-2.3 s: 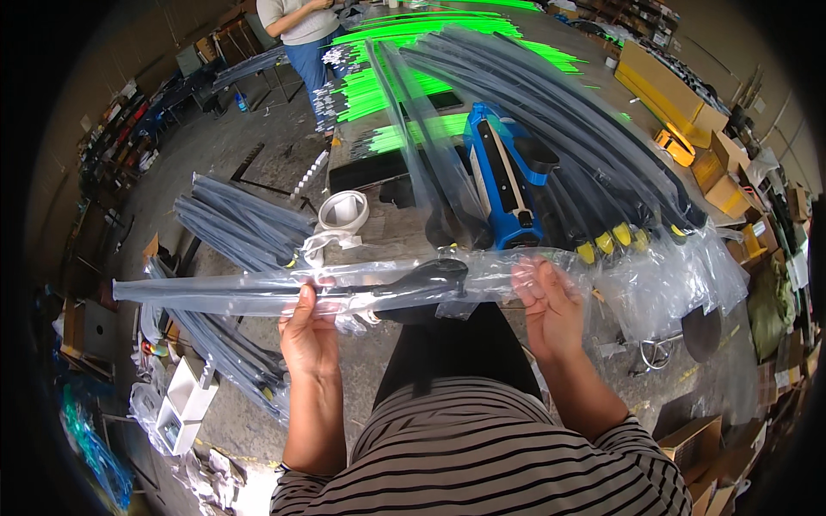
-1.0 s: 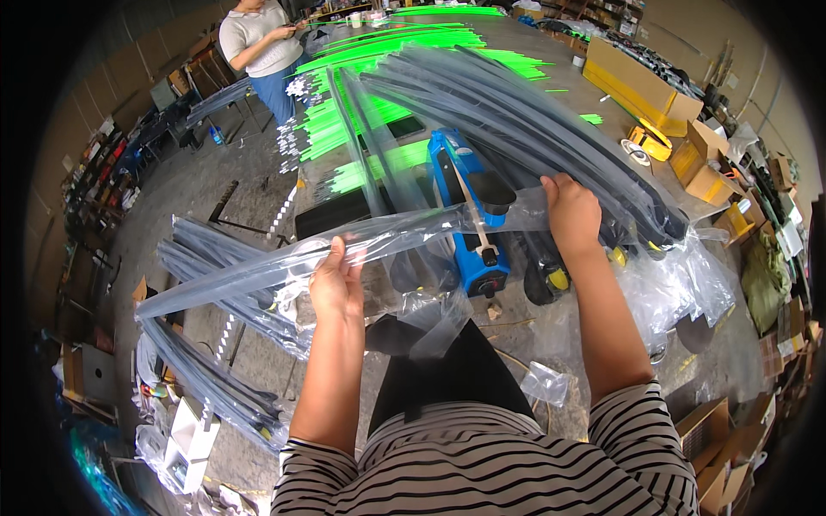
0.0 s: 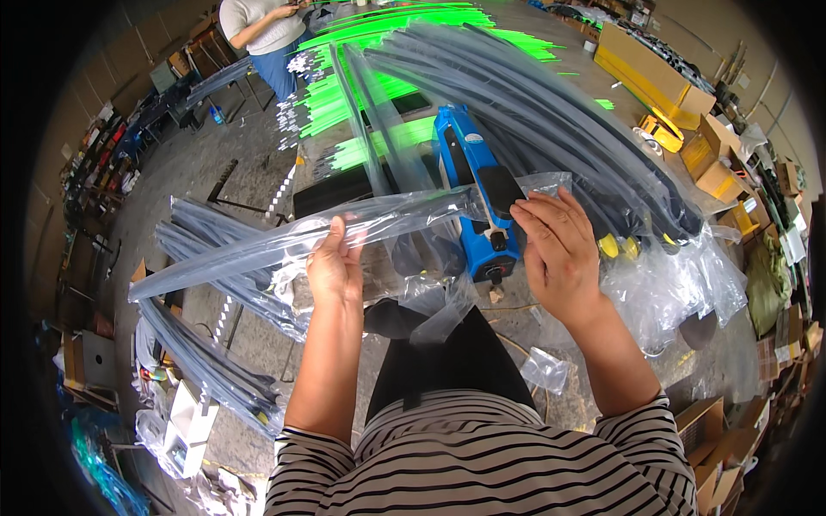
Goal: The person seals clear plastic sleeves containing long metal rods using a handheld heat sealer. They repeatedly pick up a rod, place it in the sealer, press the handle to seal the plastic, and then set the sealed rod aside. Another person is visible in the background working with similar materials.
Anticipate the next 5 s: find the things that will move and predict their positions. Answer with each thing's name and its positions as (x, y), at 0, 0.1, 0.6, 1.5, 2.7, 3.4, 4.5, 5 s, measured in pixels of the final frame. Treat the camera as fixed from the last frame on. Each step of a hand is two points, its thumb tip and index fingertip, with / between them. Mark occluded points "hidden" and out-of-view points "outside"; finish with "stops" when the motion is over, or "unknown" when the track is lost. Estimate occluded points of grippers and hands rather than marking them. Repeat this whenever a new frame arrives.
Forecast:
long dark rod in clear plastic sleeve: (338, 227) (339, 228) (340, 231) (340, 234) (262, 242) (620, 97) hidden hidden
sleeved dark rod with yellow tag: hidden hidden hidden hidden hidden hidden (224, 286) (216, 268)
left hand: (335, 221)/(339, 219) (334, 223)/(338, 220) (331, 225)/(335, 222) (334, 226)/(332, 224) (373, 368)/(378, 338) (328, 369)/(333, 361) (299, 316)/(296, 317) (285, 285)/(284, 291)
right hand: (542, 236)/(522, 212) (539, 240)/(520, 215) (535, 243)/(517, 224) (524, 248)/(515, 229) (510, 361)/(496, 315) (684, 179)/(683, 162) (472, 345)/(472, 349) (471, 342)/(482, 353)

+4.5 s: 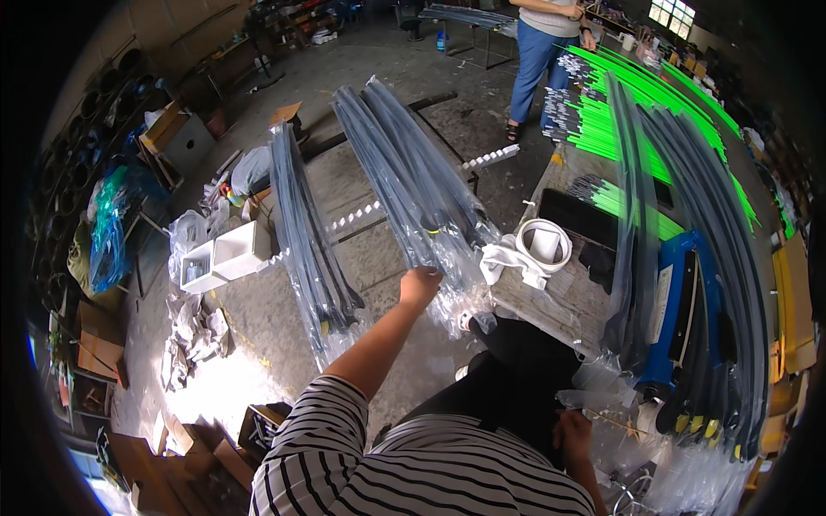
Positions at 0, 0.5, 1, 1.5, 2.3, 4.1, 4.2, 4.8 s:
sleeved dark rod with yellow tag: (391, 193) (393, 172) (388, 211) (406, 230) (404, 277) (490, 379) (494, 377) (470, 318)
left hand: (439, 276)/(434, 273) (445, 239)/(437, 241) (438, 312)/(445, 315) (481, 412)/(480, 407) (375, 254)/(386, 258) (313, 238)/(328, 235) (309, 238)/(326, 233) (313, 247)/(323, 237)
right hand: (560, 418)/(555, 420) (558, 414)/(557, 427) (494, 386)/(490, 379) (465, 362)/(466, 358) (576, 470)/(583, 453) (625, 475)/(630, 468) (635, 469)/(636, 469) (687, 451)/(686, 445)

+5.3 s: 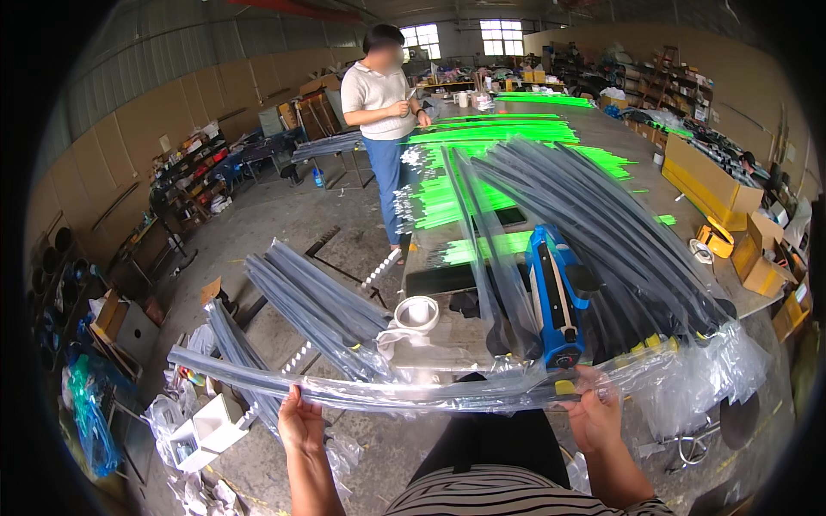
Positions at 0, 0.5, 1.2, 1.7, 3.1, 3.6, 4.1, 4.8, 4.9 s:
sleeved dark rod with yellow tag: (381, 399) (375, 386) (376, 376) (389, 375) (422, 307) stops
left hand: (290, 387)/(294, 384) (347, 382)/(349, 377) (428, 387)/(426, 376) (378, 376)/(374, 366) (458, 306)/(457, 301) (463, 302)/(463, 299) stops
right hand: (587, 392)/(580, 368) (576, 394)/(574, 373) (559, 395)/(559, 371) (624, 354)/(609, 350) (619, 280)/(630, 272) (562, 331)/(582, 298) (572, 327)/(590, 293) (599, 332)/(587, 303) (598, 332)/(585, 305)

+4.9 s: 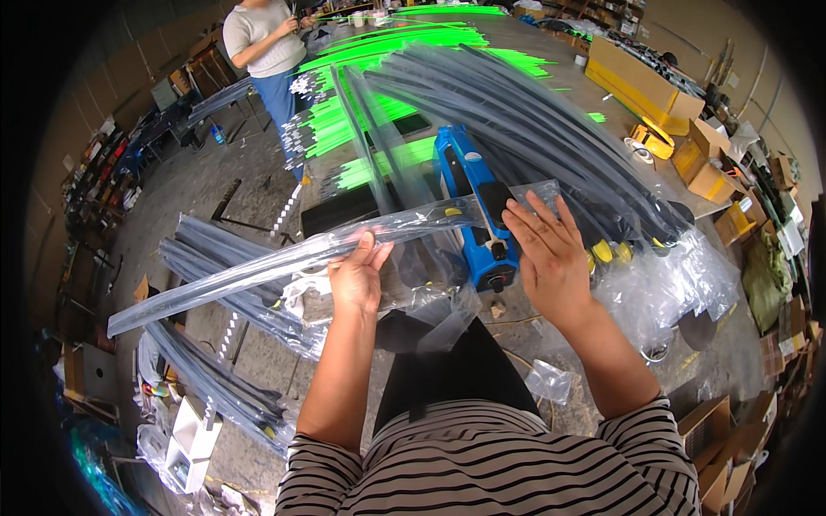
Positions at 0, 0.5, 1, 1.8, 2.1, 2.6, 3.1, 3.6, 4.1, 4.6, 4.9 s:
sleeved dark rod with yellow tag: (333, 244) (337, 249) (332, 249) (264, 278) (352, 209) (349, 210) (347, 204) stops
sleeved dark rod with yellow tag: hidden hidden hidden hidden hidden hidden (199, 384) (193, 386) (211, 352) (242, 269) (303, 260)
left hand: (368, 237)/(364, 232) (369, 240)/(365, 235) (369, 239)/(365, 234) (337, 320)/(337, 305) (380, 275)/(387, 268) (356, 302)/(349, 290) (268, 417)/(257, 431) (247, 412)/(252, 411) (289, 384)/(295, 380) (435, 405)/(413, 381) (252, 328)/(274, 307)
right hand: (534, 247)/(513, 216) (521, 257)/(511, 235) (524, 257)/(511, 234) (423, 395)/(418, 337) (408, 353)/(409, 321) (408, 330)/(403, 287) (506, 353)/(501, 345) (498, 353)/(496, 348) (420, 396)/(409, 385) (393, 366)/(383, 356) (520, 348)/(508, 349)

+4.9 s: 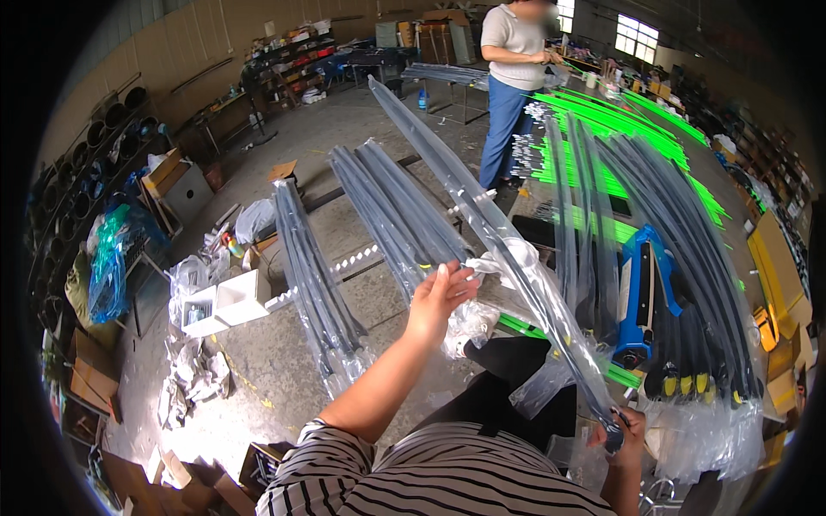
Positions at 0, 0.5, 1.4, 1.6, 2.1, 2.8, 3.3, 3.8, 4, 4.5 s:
sleeved dark rod with yellow tag: (506, 249) (443, 251) (473, 289) (472, 284) (469, 281) (474, 280) (477, 276) (486, 278) (489, 283) (482, 300)
left hand: (442, 266)/(458, 265) (399, 231)/(425, 226) (499, 317)/(500, 319) (507, 329)/(507, 329) (524, 346)/(526, 343) (490, 300)/(499, 303) (538, 353)/(543, 349) (507, 301)/(513, 299) (549, 349)/(551, 340) (477, 307)/(478, 299)
right hand: (613, 416)/(602, 413) (641, 433)/(625, 437) (622, 404)/(599, 414) (616, 405)/(595, 411) (612, 408)/(594, 419) (610, 412)/(597, 415) (612, 410)/(594, 414) (621, 401)/(600, 426) (621, 392)/(598, 400) (615, 400)/(594, 383)

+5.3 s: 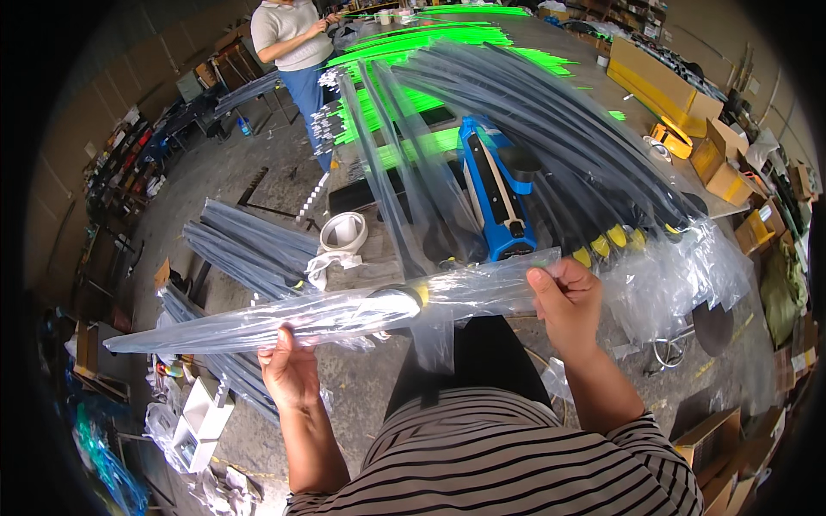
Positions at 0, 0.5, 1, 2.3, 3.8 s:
sleeved dark rod with yellow tag: (316, 319) (329, 310) (315, 321) (352, 217) (364, 210)
left hand: (277, 334)/(276, 322) (271, 335)/(274, 324) (278, 336)/(278, 333) (372, 220)/(371, 213) (383, 214)/(382, 206)
right hand: (538, 269)/(540, 286) (518, 289)/(528, 254) (592, 247)/(568, 257) (570, 171)/(579, 162) (545, 227)/(534, 215)

